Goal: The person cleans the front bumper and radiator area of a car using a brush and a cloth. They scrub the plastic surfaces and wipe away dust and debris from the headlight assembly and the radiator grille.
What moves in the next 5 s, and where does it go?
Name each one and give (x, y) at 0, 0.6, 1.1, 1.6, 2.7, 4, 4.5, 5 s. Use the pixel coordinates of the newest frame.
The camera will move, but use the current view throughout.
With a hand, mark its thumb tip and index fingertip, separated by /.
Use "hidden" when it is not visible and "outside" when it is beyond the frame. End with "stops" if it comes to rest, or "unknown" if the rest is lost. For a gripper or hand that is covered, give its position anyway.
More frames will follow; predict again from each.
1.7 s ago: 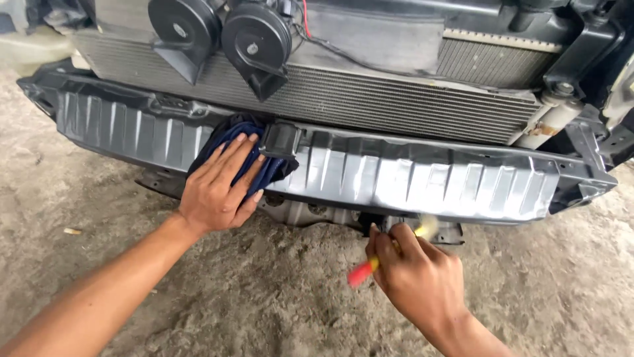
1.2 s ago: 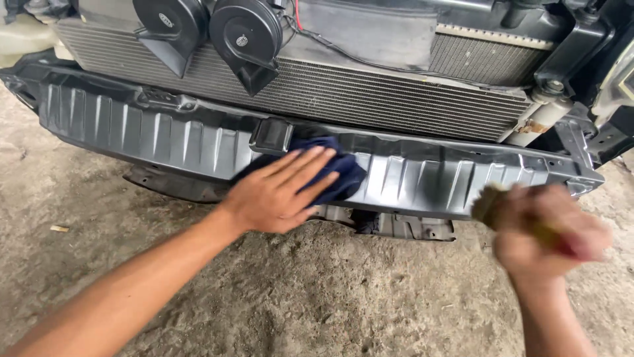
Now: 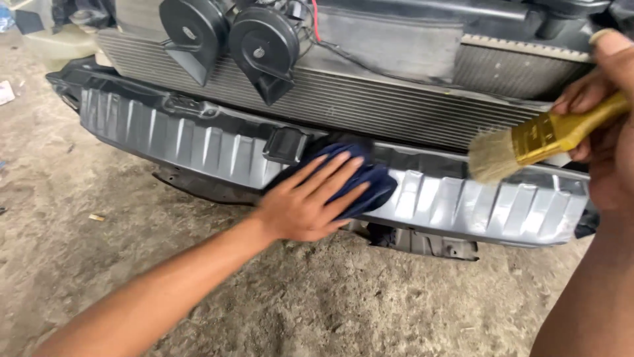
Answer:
dark blue cloth: (342, 180) (340, 155) (317, 174) (333, 173) (365, 168) (373, 170) (374, 171) (378, 175)
yellow paintbrush with red tip: (555, 134) (458, 117) (491, 152) (573, 162) (551, 149) outside outside (601, 181)
left hand: (357, 219)/(372, 185) (354, 196)/(366, 153) (321, 208)/(336, 175) (346, 211)/(362, 174) (373, 205)/(394, 167) (382, 208)/(402, 169) (385, 209)/(405, 171) (389, 211)/(409, 174)
right hand: (611, 49)/(581, 87) (418, 101)/(419, 128) (466, 155)/(459, 151) (544, 163)/(539, 155) (529, 149)/(523, 147) (626, 163)/outside (616, 156)/(618, 162) (602, 170)/(602, 172)

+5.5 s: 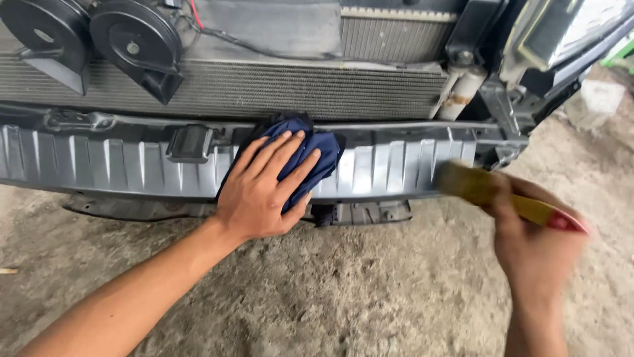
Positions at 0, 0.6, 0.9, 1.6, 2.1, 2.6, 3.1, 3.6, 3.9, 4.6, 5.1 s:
dark blue cloth: (291, 159) (292, 159) (293, 158) (304, 161) (353, 157) (433, 167) (458, 156) (336, 159) (453, 152) (355, 149) (289, 152)
yellow paintbrush with red tip: (505, 198) (491, 196) (504, 198) (425, 257) (489, 237) (536, 252) (528, 252) (519, 247) (517, 245) (488, 236) (489, 236)
left hand: (310, 194)/(319, 154) (313, 195)/(320, 152) (312, 194)/(319, 151) (325, 197)/(333, 155) (375, 203)/(383, 157) (431, 188)/(470, 176) (473, 195)/(493, 155) (364, 201)/(374, 156) (470, 186)/(488, 144) (383, 183)/(382, 135) (325, 181)/(314, 131)
right hand: (493, 188)/(497, 179) (478, 187)/(467, 186) (487, 187)/(484, 179) (424, 245)/(420, 233) (483, 229)/(487, 217) (540, 235)/(544, 227) (542, 232)/(534, 229) (530, 230)/(522, 226) (532, 230)/(523, 227) (502, 220)/(494, 217) (502, 217)/(494, 217)

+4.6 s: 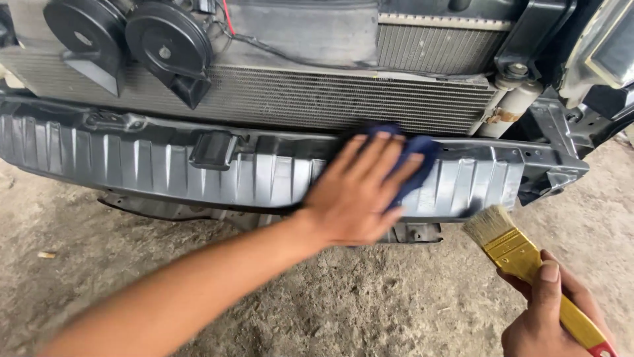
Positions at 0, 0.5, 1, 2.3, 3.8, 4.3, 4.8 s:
dark blue cloth: (384, 167) (313, 166) (472, 169) (407, 161) (530, 173) (525, 173) (526, 183)
yellow paintbrush with red tip: (535, 278) (536, 277) (555, 288) (570, 212) outside outside (540, 239)
left hand: (413, 206)/(416, 154) (349, 200)/(341, 145) (502, 211)/(514, 158) (449, 139)/(410, 120) (561, 138)/(511, 132) (559, 142)/(512, 133) (556, 170)/(520, 146)
right hand: (554, 262)/(543, 256) (554, 259)/(543, 255) (575, 273)/(562, 265) (554, 189)/(546, 186) outside outside (528, 241)/(525, 225)

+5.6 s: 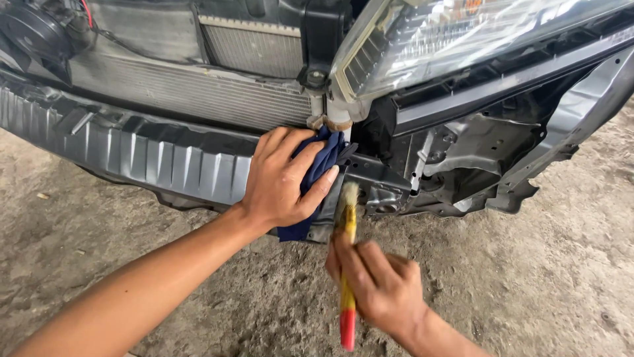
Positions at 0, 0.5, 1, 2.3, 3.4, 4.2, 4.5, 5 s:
dark blue cloth: (312, 178) (317, 179) (322, 182) (332, 184) (334, 189) (344, 191) stops
yellow paintbrush with red tip: (348, 263) (443, 267) (416, 281) (476, 160) (509, 183) (474, 201) (490, 189) (482, 191)
left hand: (333, 170)/(325, 147) (339, 172)/(328, 149) (342, 176)/(333, 151) (354, 183)/(344, 153) (358, 187)/(347, 155) (364, 186)/(354, 156) (366, 187)/(357, 157) (370, 187)/(360, 159)
right hand: (332, 252)/(336, 238) (432, 257)/(428, 275) (406, 269)/(406, 277) (462, 146)/(461, 125) (468, 178)/(471, 161) (449, 190)/(441, 177) (458, 184)/(457, 169) (464, 185)/(468, 171)

